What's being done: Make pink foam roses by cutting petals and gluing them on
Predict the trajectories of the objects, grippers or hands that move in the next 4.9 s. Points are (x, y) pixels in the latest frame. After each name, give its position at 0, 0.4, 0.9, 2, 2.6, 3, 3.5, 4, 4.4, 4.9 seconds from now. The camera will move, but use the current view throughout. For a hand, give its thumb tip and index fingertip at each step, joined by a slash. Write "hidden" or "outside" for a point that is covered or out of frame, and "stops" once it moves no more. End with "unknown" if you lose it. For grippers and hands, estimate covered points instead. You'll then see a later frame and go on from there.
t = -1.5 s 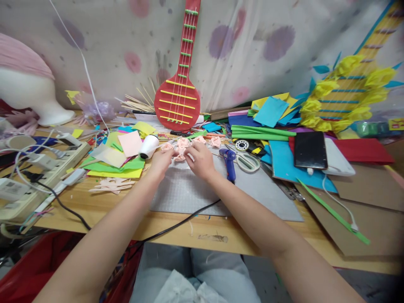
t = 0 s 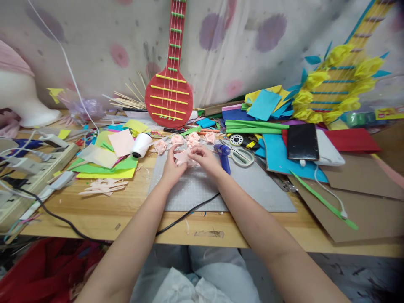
pink foam rose: (181, 157) (182, 158) (181, 158) (180, 158) (178, 157) (179, 158) (173, 151) (172, 151) (169, 153) (172, 153)
left hand: (187, 163)/(178, 145) (187, 163)/(179, 146) (188, 159)/(179, 146) (186, 159)/(176, 145) (183, 159)/(176, 145) (183, 159)/(176, 146) (175, 153)/(165, 145) (175, 154)/(166, 144) (167, 156)/(157, 146) (167, 154)/(160, 144)
right hand: (188, 155)/(190, 155) (189, 153)/(190, 154) (188, 154)/(189, 153) (187, 155)/(190, 149) (186, 158)/(187, 150) (186, 158)/(187, 150) (195, 154)/(193, 150) (197, 163)/(191, 157) (197, 161)/(192, 156) (196, 155)/(194, 151)

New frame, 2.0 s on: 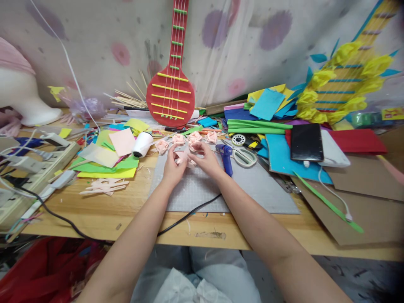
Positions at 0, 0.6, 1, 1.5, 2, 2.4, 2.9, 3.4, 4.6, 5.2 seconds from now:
blue hot glue gun: (226, 156) (226, 156) (226, 156) (226, 156) (226, 156) (226, 156) (226, 156) (226, 156) (214, 159) (211, 160)
pink foam rose: (181, 157) (180, 157) (180, 157) (175, 150) (173, 151) (170, 152) (174, 153) stops
left hand: (187, 159)/(178, 144) (185, 159)/(178, 145) (185, 158)/(178, 146) (177, 152)/(166, 144) (176, 153)/(168, 144) (169, 156)/(159, 146) (169, 154)/(161, 143) (189, 158)/(182, 152) (185, 160)/(179, 153) (185, 159)/(179, 153)
right hand: (189, 155)/(192, 148) (188, 158)/(189, 150) (188, 158)/(189, 150) (196, 154)/(195, 150) (198, 163)/(193, 157) (198, 161)/(194, 156) (198, 155)/(195, 151) (193, 161)/(186, 159) (207, 166)/(209, 165) (205, 167)/(205, 165)

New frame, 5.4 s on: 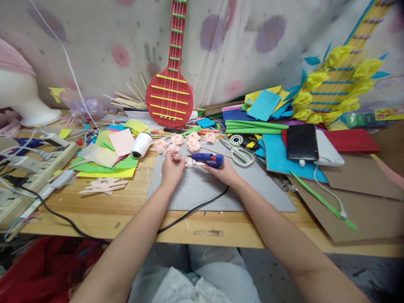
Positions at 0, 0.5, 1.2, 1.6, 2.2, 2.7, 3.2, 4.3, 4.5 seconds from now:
blue hot glue gun: (209, 159) (208, 158) (208, 161) (207, 161) (207, 159) (212, 157) (225, 151) (224, 155) (224, 155)
pink foam petal: (186, 159) (185, 158) (184, 159) (184, 159) (184, 158) (184, 158) (184, 157) (179, 148) (183, 150)
left hand: (184, 159)/(178, 153) (185, 160)/(179, 153) (184, 159)/(178, 153) (184, 159)/(178, 153) (184, 159)/(178, 153) (184, 159)/(178, 152) (185, 159)/(178, 152) (181, 150)/(177, 150) (169, 145)/(170, 147)
right hand: (203, 166)/(204, 165) (201, 166)/(202, 163) (201, 168)/(201, 164) (201, 168)/(201, 165) (201, 167)/(201, 163) (204, 163)/(205, 160) (218, 154)/(220, 156) (182, 151)/(181, 153) (184, 152)/(185, 154)

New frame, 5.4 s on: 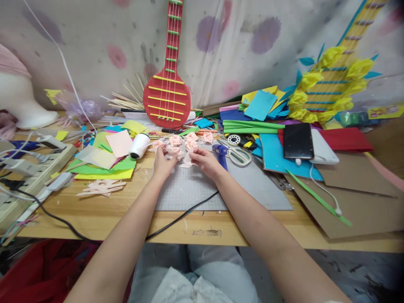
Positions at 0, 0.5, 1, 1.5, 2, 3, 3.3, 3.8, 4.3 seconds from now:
pink foam rose: (173, 151) (179, 154) (179, 162) (181, 163) (181, 163) (177, 161) (177, 160) (172, 154) (171, 151)
left hand: (177, 156)/(167, 145) (183, 155)/(181, 151) (179, 153)/(183, 156) (179, 153)/(182, 157) (179, 153)/(182, 157) (184, 159)/(183, 155) (182, 158)/(181, 154) (175, 154)/(173, 149) (172, 153)/(166, 149)
right hand: (190, 155)/(192, 155) (191, 153)/(193, 152) (191, 153)/(194, 152) (181, 156)/(184, 152) (181, 155)/(185, 151) (183, 157)/(184, 150) (183, 159)/(184, 150) (190, 154)/(189, 148) (198, 153)/(196, 150)

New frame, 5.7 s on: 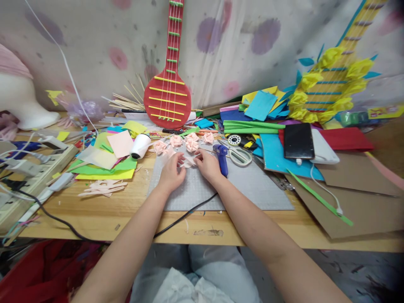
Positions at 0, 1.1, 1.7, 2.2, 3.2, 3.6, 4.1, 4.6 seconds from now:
blue hot glue gun: (222, 156) (222, 156) (222, 156) (222, 155) (204, 158) (205, 158) (204, 157) (210, 154)
pink foam petal: (189, 159) (190, 158) (185, 160) (174, 158) (183, 160) stops
left hand: (183, 167)/(184, 154) (182, 168)/(187, 156) (185, 161)/(184, 161) (170, 156)/(170, 158) (177, 159)/(176, 161) stops
right hand: (196, 160)/(193, 155) (196, 155)/(197, 149) (189, 159)/(187, 153) (217, 148)/(225, 144) (198, 165)/(202, 168) (199, 165)/(202, 167) (198, 164)/(202, 166) (202, 160)/(205, 166)

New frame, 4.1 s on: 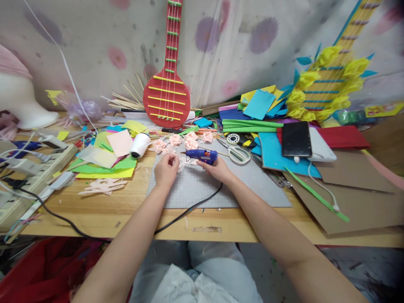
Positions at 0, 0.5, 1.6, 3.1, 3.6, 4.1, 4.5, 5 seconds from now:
blue hot glue gun: (203, 156) (209, 152) (201, 157) (219, 150) (220, 154) stops
left hand: (177, 158)/(177, 160) (176, 158)/(176, 159) (176, 158)/(177, 158) (173, 157)/(173, 157) (174, 156)/(174, 162) (159, 150)/(156, 151) (170, 158)/(165, 145) (172, 154)/(165, 144)
right hand: (197, 163)/(201, 165) (201, 158)/(204, 164) (195, 163)/(196, 163) (215, 153)/(226, 144) (181, 159)/(179, 159) (187, 150)/(191, 153) (189, 153)/(192, 155) (191, 152)/(192, 153)

